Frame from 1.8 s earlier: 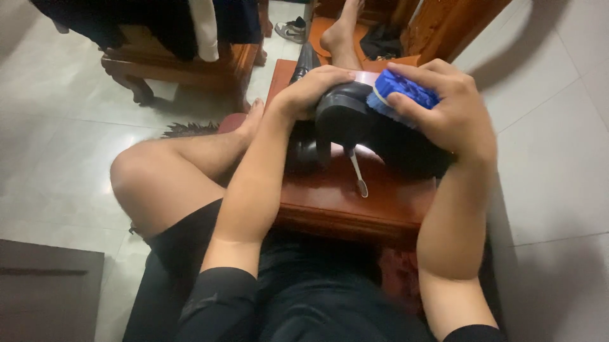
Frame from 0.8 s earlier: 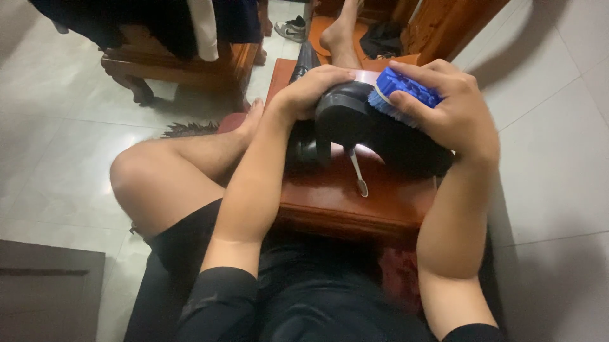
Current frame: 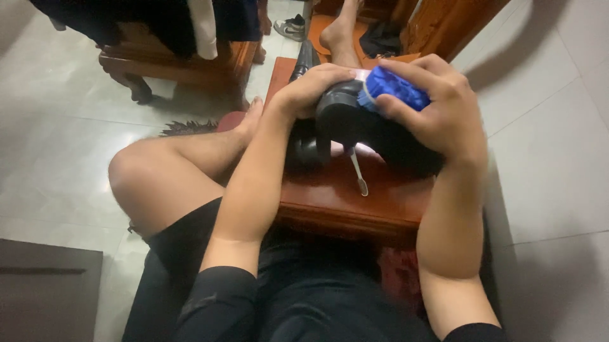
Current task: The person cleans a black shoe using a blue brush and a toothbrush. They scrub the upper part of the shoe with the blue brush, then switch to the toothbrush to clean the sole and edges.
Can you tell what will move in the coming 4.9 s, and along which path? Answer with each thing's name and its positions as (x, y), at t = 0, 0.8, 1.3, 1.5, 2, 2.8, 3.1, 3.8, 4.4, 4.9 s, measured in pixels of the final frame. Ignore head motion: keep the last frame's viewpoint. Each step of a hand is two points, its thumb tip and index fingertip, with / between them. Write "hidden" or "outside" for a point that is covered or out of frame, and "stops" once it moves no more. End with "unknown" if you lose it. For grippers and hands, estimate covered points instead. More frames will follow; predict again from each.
blue scrub brush: (393, 91) (417, 91) (408, 89) (400, 95) (392, 93) (353, 76) (411, 90) (381, 72) (393, 85) (394, 76)
left hand: (355, 73)/(358, 77) (358, 72)/(357, 88) (357, 76)/(370, 86) (359, 76)/(373, 79) (360, 76)/(377, 81) (356, 79)/(360, 84) (358, 72)/(363, 81) (349, 57)/(368, 54) (358, 95)/(352, 83) (358, 82)/(354, 81)
right hand: (380, 103)/(385, 61) (408, 92)/(407, 68) (398, 89)/(399, 61) (388, 107)/(391, 70) (380, 105)/(384, 57) (339, 86)/(324, 58) (397, 97)/(384, 71) (370, 74)/(366, 37) (382, 82)/(372, 56) (386, 84)/(378, 46)

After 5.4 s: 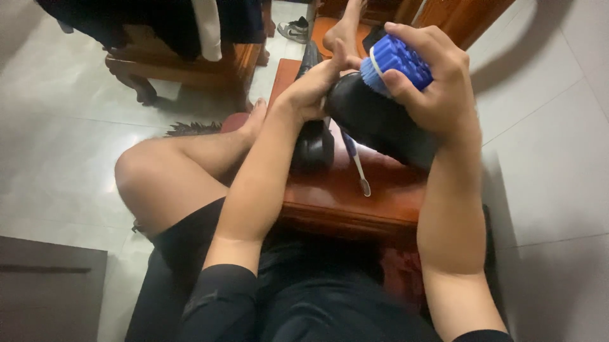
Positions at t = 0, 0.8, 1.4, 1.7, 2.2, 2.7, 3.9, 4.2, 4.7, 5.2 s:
black leather shoe: (385, 122) (389, 117) (388, 116) (389, 118) (392, 126) (393, 131) (401, 134) stops
blue scrub brush: (397, 66) (404, 58) (402, 58) (401, 58) (401, 67) (397, 80) (422, 101) (418, 98) (404, 90) (399, 90)
left hand: (342, 44)/(370, 71) (358, 72)/(372, 66) (358, 66)/(381, 68) (356, 118)/(379, 73) (351, 139)/(384, 92) (349, 146)/(383, 100) (350, 150)/(382, 115) stops
right hand: (387, 75)/(390, 27) (398, 60)/(399, 19) (396, 58)/(399, 21) (392, 57)/(397, 23) (395, 64)/(390, 35) (386, 74)/(382, 48) (405, 89)/(407, 82) (400, 88)/(404, 78) (390, 83)/(390, 65) (387, 80)/(382, 63)

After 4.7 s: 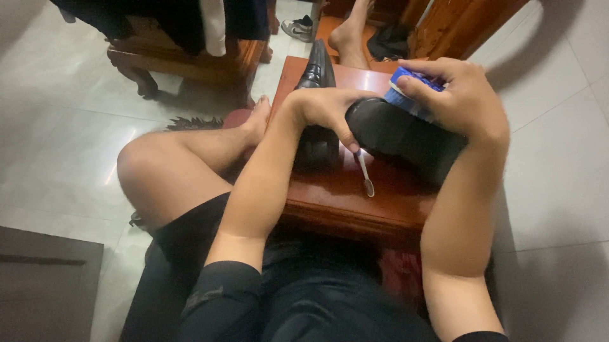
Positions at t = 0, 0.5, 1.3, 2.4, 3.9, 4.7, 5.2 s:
black leather shoe: (405, 137) (404, 136) (404, 138) (408, 138) (405, 137) (406, 138) (405, 121)
blue scrub brush: (414, 91) (409, 92) (408, 90) (439, 107) (415, 97) (424, 95) (399, 185)
left hand: (355, 151)/(390, 115) (354, 152)/(389, 119) (354, 151)/(393, 115) (353, 151)/(386, 116) (354, 152)/(392, 113) (387, 105)/(390, 102) (387, 76)/(391, 82)
right hand: (401, 84)/(401, 66) (399, 81)/(393, 64) (397, 81)/(392, 61) (419, 98)/(429, 90) (404, 81)/(406, 74) (415, 122)/(422, 59) (389, 205)/(375, 172)

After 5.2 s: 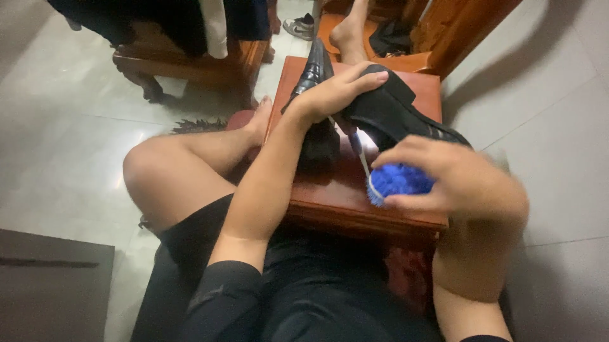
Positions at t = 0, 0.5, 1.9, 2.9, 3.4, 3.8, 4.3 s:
black leather shoe: (404, 119) (426, 114) (438, 94) (420, 120) (395, 138) (399, 138) (393, 134)
blue scrub brush: (400, 183) (404, 177) (401, 93) stops
white and blue toothbrush: (362, 154) (362, 154) (364, 149) (421, 107) (441, 92) (514, 72) (466, 81)
left hand: (385, 74)/(390, 79) (374, 55)/(377, 82) (358, 40)/(377, 62) (355, 47)/(365, 81) (376, 81)/(386, 84) (377, 82)/(395, 74) (385, 99)/(399, 83)
right hand: (389, 204)/(375, 171) (389, 191)/(394, 162) (381, 174)/(388, 176) (426, 140)/(430, 122) (425, 94)/(428, 91) (491, 81)/(479, 49) (415, 65)/(424, 17)

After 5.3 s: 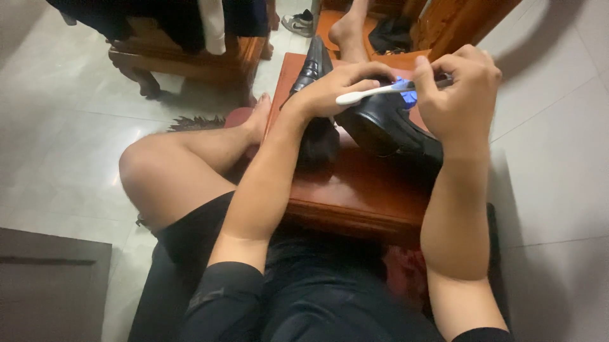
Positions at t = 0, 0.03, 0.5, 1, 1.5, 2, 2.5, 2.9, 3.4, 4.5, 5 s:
white and blue toothbrush: (398, 88) (400, 86) (409, 95) (418, 92) (423, 87) (423, 89) (422, 93) (419, 95) (417, 101) (415, 102) (422, 88)
right hand: (422, 58)/(428, 88) (426, 54)/(432, 88) (427, 63)/(432, 76) (444, 62)/(445, 73) (459, 66)/(460, 76) (455, 63)/(451, 72) (451, 72)/(445, 77) (448, 71)/(445, 77) (439, 78)/(438, 83) (436, 76)/(436, 81) (451, 66)/(446, 75)

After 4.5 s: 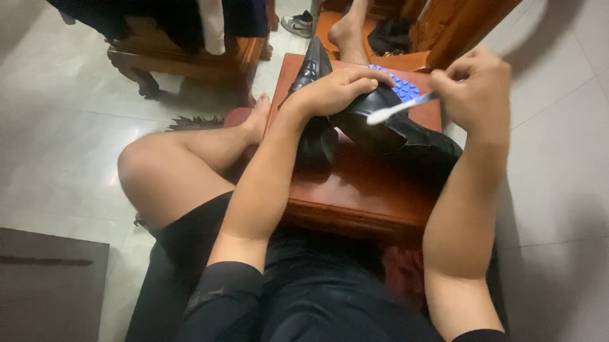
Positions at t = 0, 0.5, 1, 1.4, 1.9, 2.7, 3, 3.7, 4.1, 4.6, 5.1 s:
white and blue toothbrush: (416, 102) (423, 88) (423, 90) (425, 86) (422, 93) (418, 101) (423, 89) (415, 107) stops
right hand: (437, 76)/(437, 81) (452, 66)/(447, 75) (453, 69)/(449, 73) (458, 63)/(455, 72) (450, 71)/(445, 79) (440, 82)/(436, 89) (451, 72)/(449, 82) (433, 87)/(430, 94) (428, 89)/(429, 101) (430, 88)/(428, 100) (430, 87)/(427, 96)

